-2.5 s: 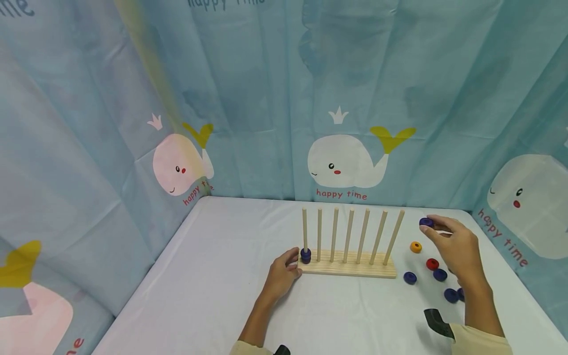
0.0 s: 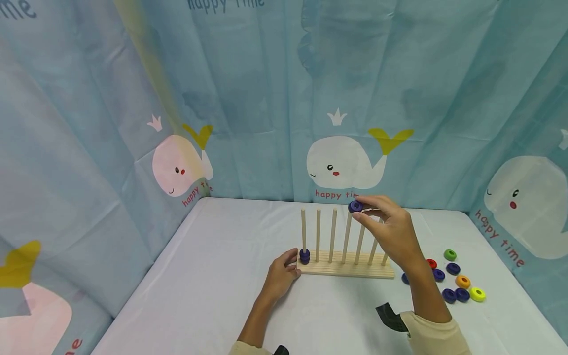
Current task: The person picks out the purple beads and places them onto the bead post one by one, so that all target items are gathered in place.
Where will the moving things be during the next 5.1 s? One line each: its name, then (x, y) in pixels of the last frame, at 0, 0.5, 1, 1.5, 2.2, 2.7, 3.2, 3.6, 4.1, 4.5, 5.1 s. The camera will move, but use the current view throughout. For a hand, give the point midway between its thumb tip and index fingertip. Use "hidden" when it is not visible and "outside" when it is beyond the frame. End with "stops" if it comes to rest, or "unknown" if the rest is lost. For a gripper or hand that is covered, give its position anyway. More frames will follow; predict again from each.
purple bead: (356, 207) (337, 207) (321, 209) (309, 210) (305, 208) (303, 209) (305, 249) stops
right hand: (353, 209) (332, 209) (316, 212) (304, 213) (299, 210) (299, 209) (307, 208) (324, 208) (355, 214) (373, 219) (396, 232)

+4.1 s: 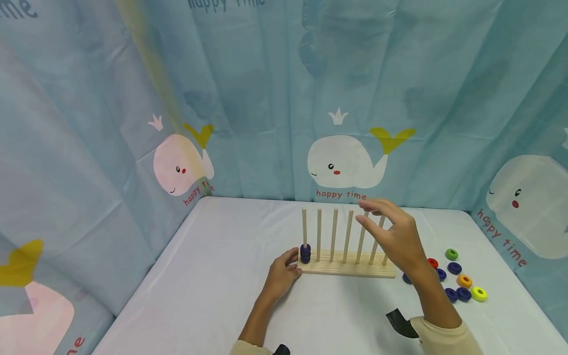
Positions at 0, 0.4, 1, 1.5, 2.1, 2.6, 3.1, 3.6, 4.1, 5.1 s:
purple bead: (406, 278) (406, 278) (406, 278) (406, 278) (406, 278) (406, 278) (406, 278) (409, 277) (409, 272) (417, 244)
right hand: (355, 213) (374, 219) (397, 231) (403, 240) (407, 253) (404, 265) (403, 273) (405, 279) (405, 275) (413, 244)

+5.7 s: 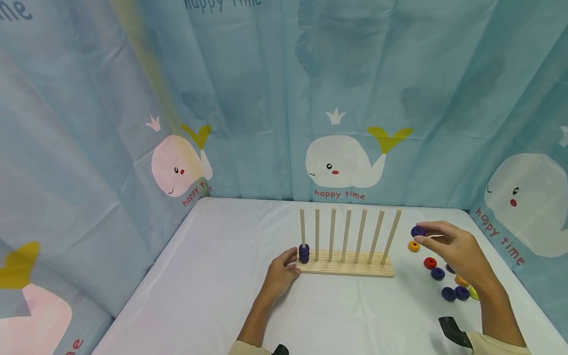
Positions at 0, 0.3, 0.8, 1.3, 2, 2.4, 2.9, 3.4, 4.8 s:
purple bead: (418, 232) (417, 226) (411, 218) (390, 212) (361, 208) (348, 209) (331, 207) (317, 205) (303, 235)
right hand: (415, 234) (415, 229) (410, 221) (387, 216) (359, 212) (344, 212) (327, 210) (312, 206) (297, 210)

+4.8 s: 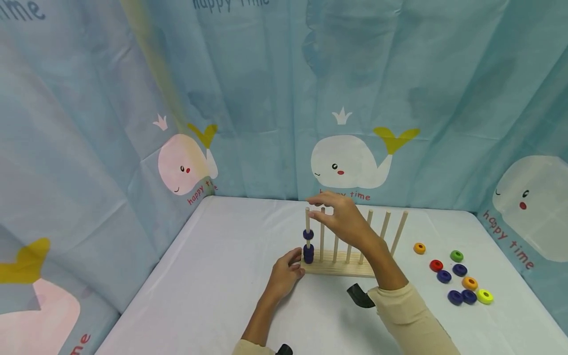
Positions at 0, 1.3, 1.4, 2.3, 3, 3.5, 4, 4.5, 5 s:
right hand: (303, 210) (345, 212) (350, 213) (402, 218) (424, 221) (439, 224) (451, 234) (455, 244) (459, 256)

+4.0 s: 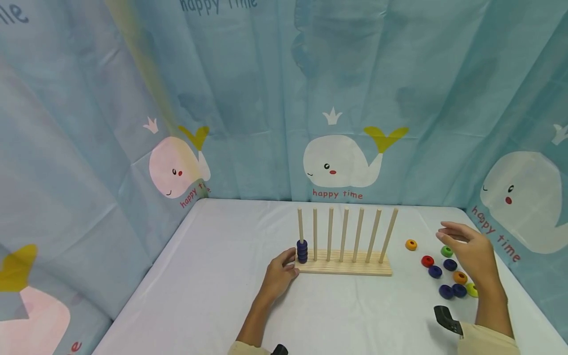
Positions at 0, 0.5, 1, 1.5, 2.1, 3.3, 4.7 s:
purple bead: (450, 264) (450, 264) (450, 264) (450, 264) (450, 264) (436, 239) (411, 214)
right hand: (440, 230) (444, 239) (449, 251) (448, 260) (448, 264) (435, 239) (412, 217)

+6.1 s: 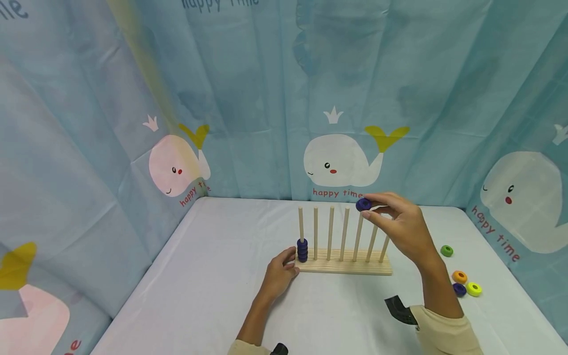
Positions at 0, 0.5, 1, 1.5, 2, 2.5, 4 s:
purple bead: (364, 204) (338, 205) (317, 205) (308, 207) (303, 208) (302, 205) (303, 237)
right hand: (361, 208) (334, 209) (312, 208) (304, 209) (299, 209) (296, 208) (336, 205)

